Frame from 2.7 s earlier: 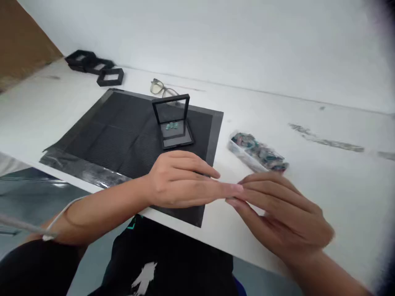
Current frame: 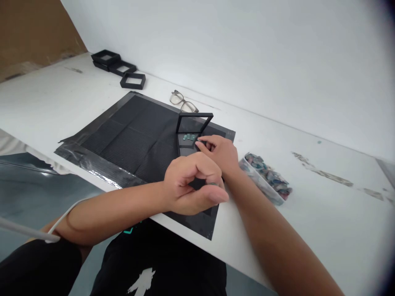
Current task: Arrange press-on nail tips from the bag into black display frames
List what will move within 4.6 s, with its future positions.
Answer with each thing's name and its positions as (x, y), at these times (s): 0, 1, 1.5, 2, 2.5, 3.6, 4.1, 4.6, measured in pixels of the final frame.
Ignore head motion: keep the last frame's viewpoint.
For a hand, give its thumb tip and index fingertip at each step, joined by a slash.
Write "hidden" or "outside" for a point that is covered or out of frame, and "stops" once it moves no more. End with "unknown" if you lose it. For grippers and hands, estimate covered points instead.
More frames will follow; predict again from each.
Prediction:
green nail tip with white cross: hidden (212, 181) (211, 174) (215, 172) (211, 169) (204, 162) (169, 126) (201, 141)
left hand: (226, 198)/(210, 190) (213, 168)/(214, 190) (208, 156)/(213, 185) (217, 155)/(214, 173) (211, 147)/(210, 173) (204, 139)/(206, 167) (144, 89)/(176, 133) (200, 122)/(202, 148)
right hand: (198, 142)/(199, 141) (212, 157)/(215, 161) (207, 147)/(205, 150) (209, 154)/(206, 152) (208, 150)/(204, 150) (207, 146)/(201, 147) (207, 141)/(201, 138) (208, 139)/(206, 137)

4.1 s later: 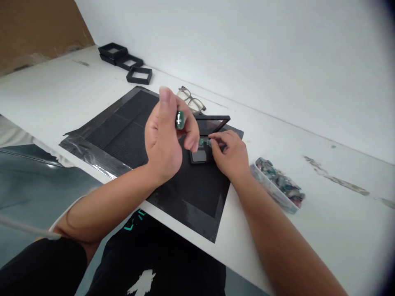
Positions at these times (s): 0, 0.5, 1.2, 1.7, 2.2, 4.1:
green nail tip with white cross: (180, 120) (211, 139) (214, 140) (217, 141) (212, 143) hidden
left hand: (156, 74)/(186, 129) (213, 117)/(211, 147) (224, 124)/(208, 150) (208, 107)/(205, 140) (158, 83)/(186, 115) (138, 91)/(182, 119)
right hand: (214, 140)/(208, 137) (216, 138)/(213, 136) (210, 144)/(209, 134) (215, 146)/(217, 137) (213, 145)/(212, 141) unknown

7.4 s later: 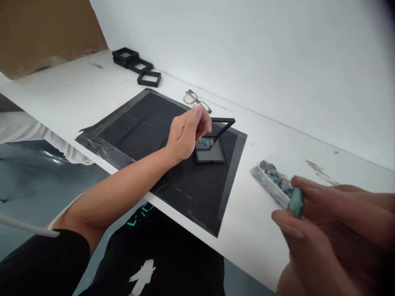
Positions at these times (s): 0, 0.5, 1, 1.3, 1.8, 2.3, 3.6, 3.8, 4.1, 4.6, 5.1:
green nail tip with white cross: hidden hidden (261, 160) (227, 149) (214, 144) (213, 143) (218, 150) (218, 150) (218, 150) (217, 152) hidden
left hand: (197, 108)/(210, 132) (198, 107)/(210, 133) (192, 96)/(202, 108) (204, 107)/(190, 97) (210, 119)/(209, 118) (209, 127)/(214, 123) (208, 122)/(204, 119) (207, 120)/(199, 121) (207, 121)/(202, 117) (214, 147)/(210, 144) (208, 149)/(203, 142)

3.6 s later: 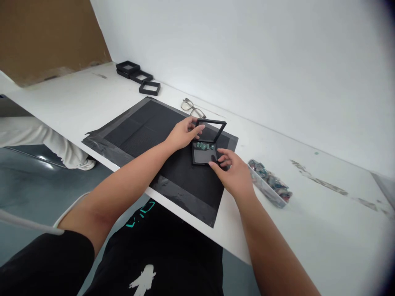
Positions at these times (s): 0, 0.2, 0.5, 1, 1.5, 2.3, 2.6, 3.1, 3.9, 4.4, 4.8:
open black hinged display frame: (206, 142) (206, 142) (207, 144) (208, 145) (208, 144) (208, 143) (209, 144) (209, 144) (208, 145) (209, 146) (214, 140)
left hand: (204, 126)/(200, 124) (202, 125)/(195, 125) (202, 125)/(198, 122) (209, 148)/(205, 146) (203, 150)/(199, 144) (204, 149)/(202, 144) (204, 150)/(204, 142) (206, 153)/(201, 145) (201, 152)/(197, 144) (208, 143)/(199, 143) (227, 153)/(215, 161)
right hand: (211, 161)/(217, 151) (210, 161)/(216, 149) (208, 155)/(211, 147) (212, 153)/(212, 151) (212, 153)/(211, 150) (212, 152)/(212, 149) (212, 152)/(212, 150) (213, 152)/(213, 148) (213, 154)/(211, 150) (213, 156)/(212, 149) (307, 168)/(306, 175)

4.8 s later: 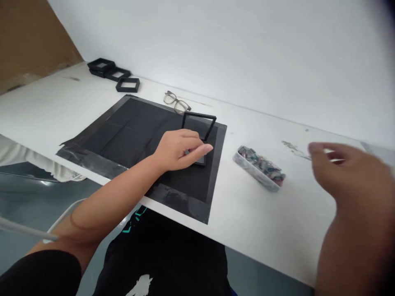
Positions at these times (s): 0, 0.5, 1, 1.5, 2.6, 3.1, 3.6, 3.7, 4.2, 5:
clear plastic container of nail tips: (259, 169) (237, 186) (237, 190) (242, 190) stops
left hand: (210, 145)/(201, 155) (226, 189)/(222, 177) (225, 191)/(219, 184) (226, 181)/(229, 174) (222, 195)/(209, 184) (230, 193)/(217, 165) (226, 193)/(213, 179) (227, 195)/(215, 183) (227, 195)/(219, 181) (229, 196)/(213, 177)
right hand: (296, 148)/(296, 155) (255, 168)/(251, 172) (252, 171)/(248, 178) (252, 171)/(248, 177) (248, 172)/(244, 175) (246, 174)/(242, 177) stops

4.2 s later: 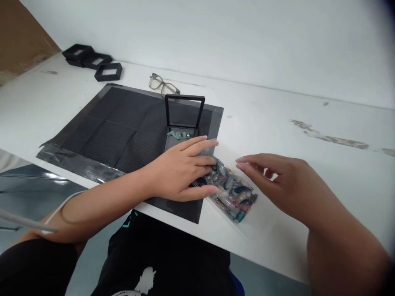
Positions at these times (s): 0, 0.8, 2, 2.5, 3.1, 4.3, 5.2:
pale green nail tip: hidden hidden hidden hidden hidden (166, 168) (168, 145)
left hand: (217, 193)/(212, 174) (219, 193)/(204, 170) (219, 188)/(211, 179) (218, 194)/(199, 187) (217, 206)/(211, 197) (168, 158)/(159, 170) (168, 144)/(164, 142)
right hand: (240, 167)/(238, 169) (240, 167)/(237, 167) (240, 167)/(237, 164) (238, 169)/(234, 164) (240, 169)/(236, 165) (260, 159)/(261, 155) (258, 160)/(260, 157)

